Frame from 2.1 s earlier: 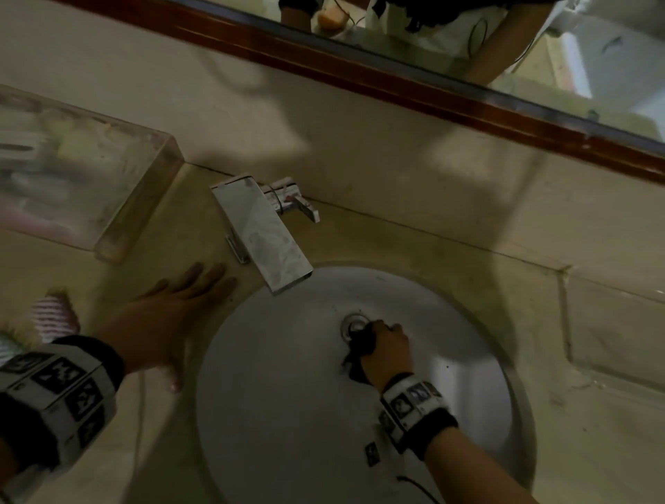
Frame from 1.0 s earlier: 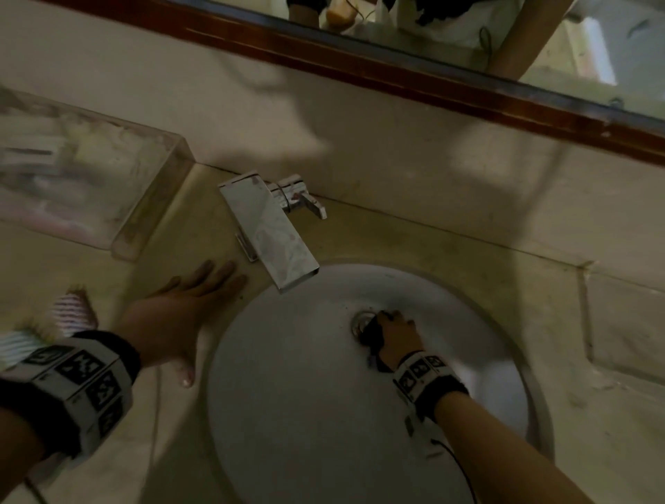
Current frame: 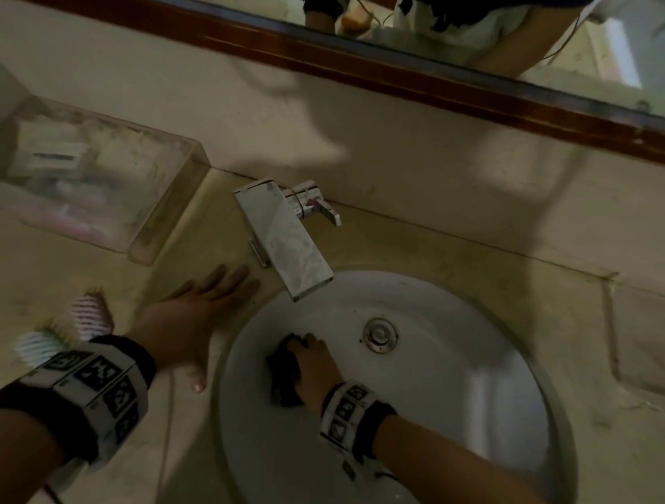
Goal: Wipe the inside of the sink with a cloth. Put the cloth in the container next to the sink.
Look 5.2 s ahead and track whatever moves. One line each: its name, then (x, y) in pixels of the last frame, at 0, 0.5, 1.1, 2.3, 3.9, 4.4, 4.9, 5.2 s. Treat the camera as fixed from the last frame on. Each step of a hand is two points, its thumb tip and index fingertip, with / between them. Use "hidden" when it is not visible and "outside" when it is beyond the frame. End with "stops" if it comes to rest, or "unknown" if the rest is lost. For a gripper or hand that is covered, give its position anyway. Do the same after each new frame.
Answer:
black cloth: (284, 370) (360, 312) (409, 342) (369, 367) outside outside outside outside
left hand: (209, 402)/(243, 268) (206, 399)/(232, 266) (209, 397)/(242, 267) (215, 381)/(259, 279) outside outside outside (658, 374)/(652, 340)
right hand: (292, 377)/(287, 344) (365, 307)/(382, 300) (396, 340)/(411, 331) (365, 354)/(374, 341) outside outside outside outside

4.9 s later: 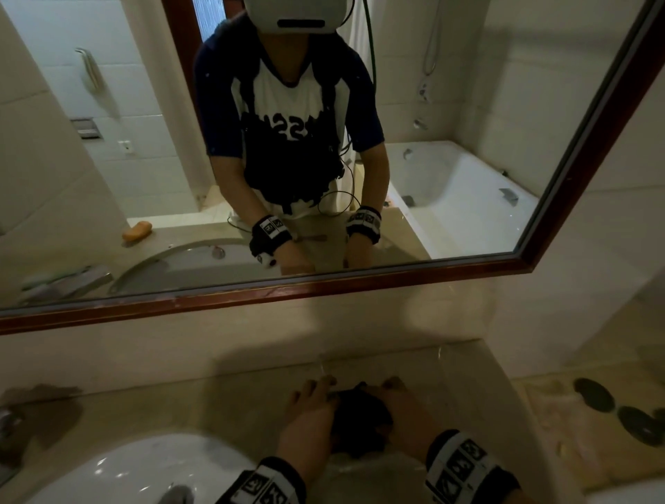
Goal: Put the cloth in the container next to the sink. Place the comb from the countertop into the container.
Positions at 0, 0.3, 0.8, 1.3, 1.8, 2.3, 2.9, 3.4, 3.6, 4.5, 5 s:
pink brush: hidden hidden hidden outside outside outside outside (397, 393) (395, 377) (380, 392) (381, 393)
blue-green brush: hidden hidden outside outside outside outside outside (456, 384) (422, 374) (414, 379) (408, 382)
left hand: (342, 417)/(344, 389) (338, 432)/(342, 401) (330, 494)/(347, 452) outside outside outside outside (421, 438)/(412, 391) (399, 418)/(410, 378) (392, 426)/(403, 403) (389, 425)/(397, 398)
right hand: (363, 407)/(356, 390) (358, 420)/(348, 398) outside/(455, 459) outside outside outside outside (460, 430)/(463, 431) (428, 400)/(426, 398) (417, 409)/(418, 388) (406, 415)/(414, 386)

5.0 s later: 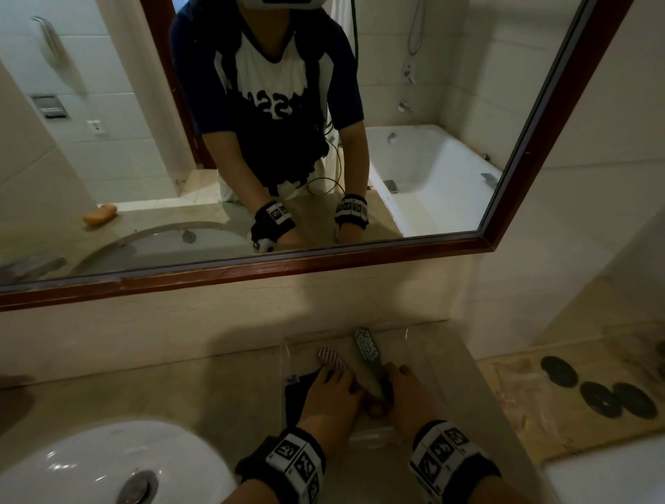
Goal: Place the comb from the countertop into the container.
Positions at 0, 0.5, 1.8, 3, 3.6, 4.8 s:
pink brush: (345, 374) (338, 371) (351, 357) (347, 364) stops
left hand: (351, 406)/(361, 379) (362, 390)/(369, 376) (369, 399)/(375, 366) (349, 462)/(359, 434) outside/(285, 493) outside
right hand: (369, 396)/(378, 367) (385, 396)/(398, 382) (385, 384)/(402, 386) outside outside outside

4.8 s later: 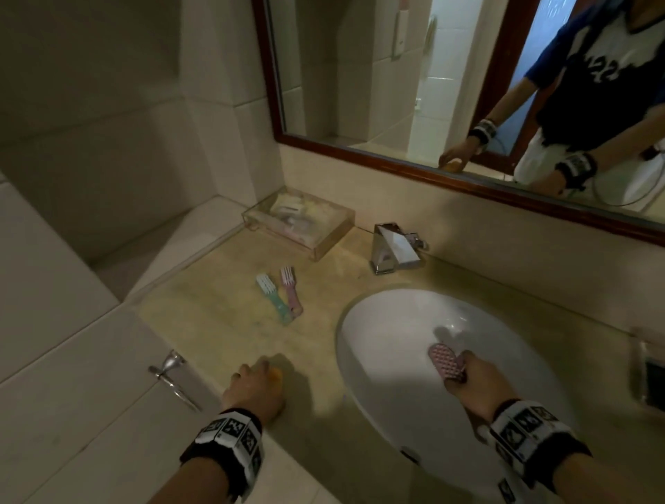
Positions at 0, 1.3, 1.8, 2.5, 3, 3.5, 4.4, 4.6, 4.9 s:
pink brush: (455, 378) outside outside outside stops
orange soap bar: (273, 378) (608, 347) outside outside outside stops
left hand: (276, 382)/(268, 360) (599, 366)/(604, 321) outside outside outside (565, 297)/(576, 286) (248, 278)/(243, 267) (264, 278)/(250, 270) (276, 290)/(259, 276)
right hand: (448, 379)/(452, 363) outside outside outside outside outside (316, 289)/(327, 287) (299, 286)/(304, 292) (291, 287)/(298, 285)

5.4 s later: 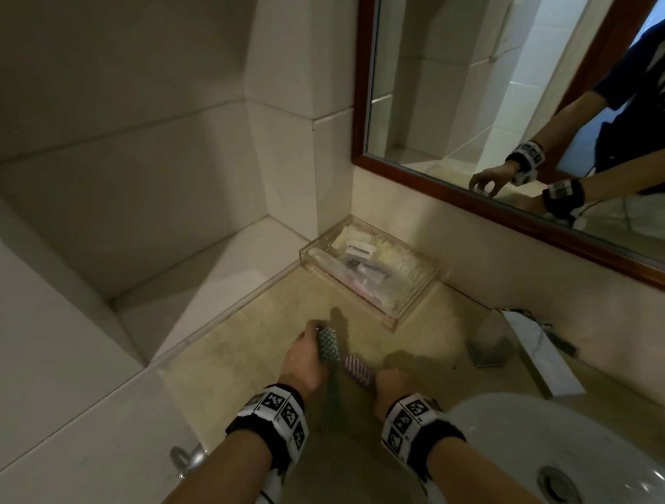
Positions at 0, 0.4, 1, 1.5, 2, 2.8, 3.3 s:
mint green brush: (330, 364) (323, 367) outside outside outside outside outside
pink brush: (367, 377) (395, 337) outside outside outside outside outside
left hand: (334, 358)/(323, 324) (333, 355)/(326, 309) outside outside outside outside outside
right hand: (377, 395)/(380, 387) (398, 371)/(408, 355) outside outside outside outside outside

